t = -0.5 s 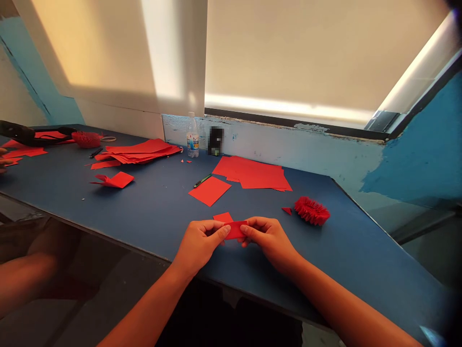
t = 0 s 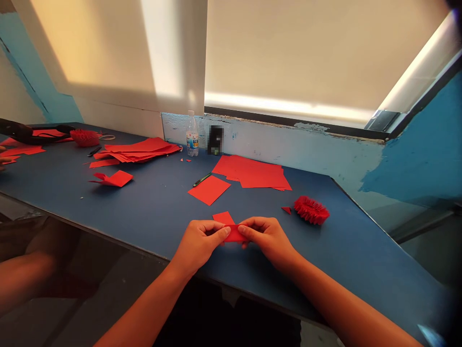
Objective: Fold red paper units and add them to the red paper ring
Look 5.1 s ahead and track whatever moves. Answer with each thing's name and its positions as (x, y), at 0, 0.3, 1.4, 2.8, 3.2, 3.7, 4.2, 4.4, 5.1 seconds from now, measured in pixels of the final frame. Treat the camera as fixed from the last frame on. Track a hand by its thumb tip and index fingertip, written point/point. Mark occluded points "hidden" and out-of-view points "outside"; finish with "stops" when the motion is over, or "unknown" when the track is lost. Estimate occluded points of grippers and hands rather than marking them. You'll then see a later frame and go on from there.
left hand: (230, 228)/(232, 236) (231, 228)/(234, 235) (237, 235)/(234, 249) (232, 231)/(231, 244) (236, 234)/(234, 247) (227, 220)/(230, 235) (233, 233)/(229, 243) stops
right hand: (240, 228)/(237, 234) (240, 227)/(239, 233) (238, 229)/(237, 232) (243, 227)/(251, 211) (238, 234)/(245, 220) (242, 228)/(253, 217) (239, 231)/(246, 218) (238, 235)/(241, 218) (236, 241)/(235, 231)

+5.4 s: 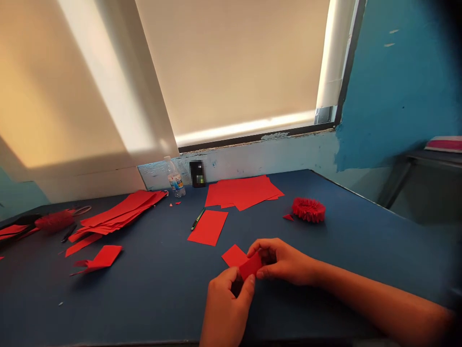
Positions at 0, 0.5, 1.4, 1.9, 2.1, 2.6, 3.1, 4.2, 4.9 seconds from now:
left hand: (254, 272)/(255, 284) (255, 274)/(247, 261) (252, 271)/(239, 254) (251, 271)/(242, 256) (250, 271)/(241, 255) (250, 270)/(240, 255) (248, 268)/(250, 268) (244, 267)/(244, 262) (240, 265)/(242, 265)
right hand: (258, 276)/(250, 261) (258, 281)/(249, 260) (254, 276)/(249, 259) (255, 272)/(249, 258) (254, 268)/(255, 263) (252, 253)/(258, 264) (252, 272)/(250, 264) (256, 266)/(250, 265) (256, 261)/(249, 265)

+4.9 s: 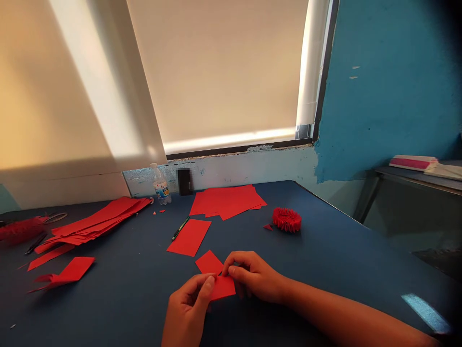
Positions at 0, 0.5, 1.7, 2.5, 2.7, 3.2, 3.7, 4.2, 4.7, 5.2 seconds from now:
small folded red paper piece: (222, 286) (224, 288) (224, 288) (221, 286) (221, 286) (221, 284) (222, 277) (225, 292) (226, 285) (225, 278)
left hand: (214, 277)/(218, 277) (222, 282)/(223, 278) (221, 281)/(225, 291) (219, 276)/(220, 291) (218, 276)/(220, 291) (215, 276)/(217, 283) (213, 274)/(215, 272) (221, 280)/(225, 288) (219, 278)/(221, 296) (214, 275)/(218, 288)
right hand: (231, 272)/(225, 277) (224, 280)/(225, 284) (226, 285)/(226, 288) (228, 282)/(226, 282) (228, 280)/(226, 282) (226, 273)/(229, 273) (228, 261)/(232, 278) (226, 281)/(228, 284) (228, 268)/(232, 275) (230, 271)/(226, 261)

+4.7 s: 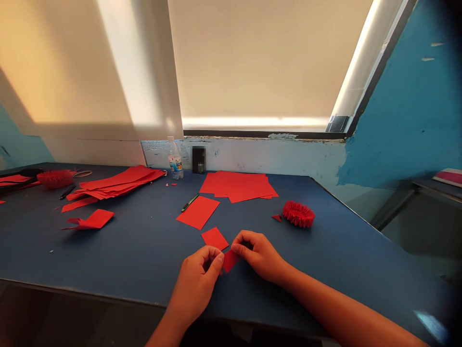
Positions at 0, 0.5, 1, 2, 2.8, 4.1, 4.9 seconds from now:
small folded red paper piece: (229, 260) (228, 253) (230, 257) (227, 259) (224, 249) (226, 253) (225, 246)
left hand: (223, 252)/(222, 268) (219, 249)/(221, 261) (227, 260)/(227, 247) (220, 249)/(222, 245) (220, 246)/(225, 248) (221, 249)/(224, 256) (216, 246)/(219, 246)
right hand: (233, 245)/(235, 252) (234, 249)/(232, 239) (231, 246)/(233, 252) (235, 256)/(233, 257) (233, 254)/(234, 261) (233, 249)/(236, 240) (235, 243)/(248, 234)

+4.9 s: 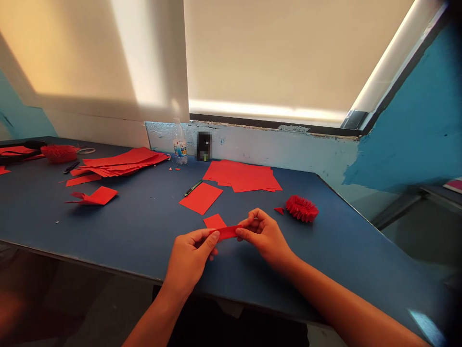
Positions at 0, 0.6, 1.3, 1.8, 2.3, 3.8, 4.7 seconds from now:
small folded red paper piece: (227, 232) (227, 232) (227, 240) (228, 240) (228, 240) (226, 240) (237, 240)
left hand: (219, 231)/(220, 231) (218, 231)/(220, 232) (222, 236)/(226, 244) (222, 236)/(227, 243) (222, 237)/(227, 244) (229, 240)/(231, 249) (228, 241)/(228, 249)
right hand: (238, 230)/(251, 223) (238, 228)/(253, 223) (234, 235)/(245, 228) (234, 235)/(247, 229) (233, 237)/(245, 231) (236, 237)/(251, 226) (230, 246)/(241, 231)

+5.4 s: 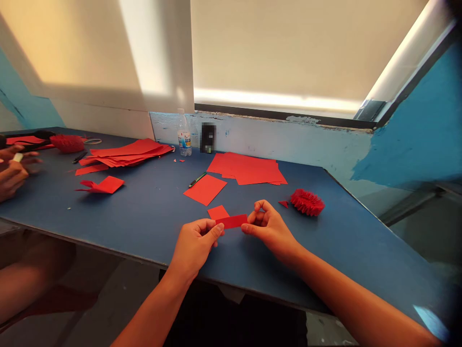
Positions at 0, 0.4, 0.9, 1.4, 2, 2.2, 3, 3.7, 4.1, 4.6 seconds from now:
small folded red paper piece: (231, 222) (234, 213) (247, 173) (245, 180) (244, 181) (244, 181) (242, 181) (244, 185) stops
left hand: (225, 223)/(223, 234) (226, 214)/(223, 228) (243, 172)/(240, 178) (245, 179)/(243, 186) (244, 180)/(245, 185) (244, 180)/(245, 185) (244, 182)/(243, 182) (236, 185)/(246, 183) (245, 183)/(246, 181) (246, 184)/(246, 188)
right hand: (243, 225)/(255, 214) (253, 210)/(255, 202) (247, 175)/(245, 176) (249, 177)/(246, 183) (249, 178)/(245, 184) (249, 179)/(246, 184) (247, 179)/(254, 179) (249, 179)/(252, 182) (248, 181)/(248, 183) (247, 184)/(255, 180)

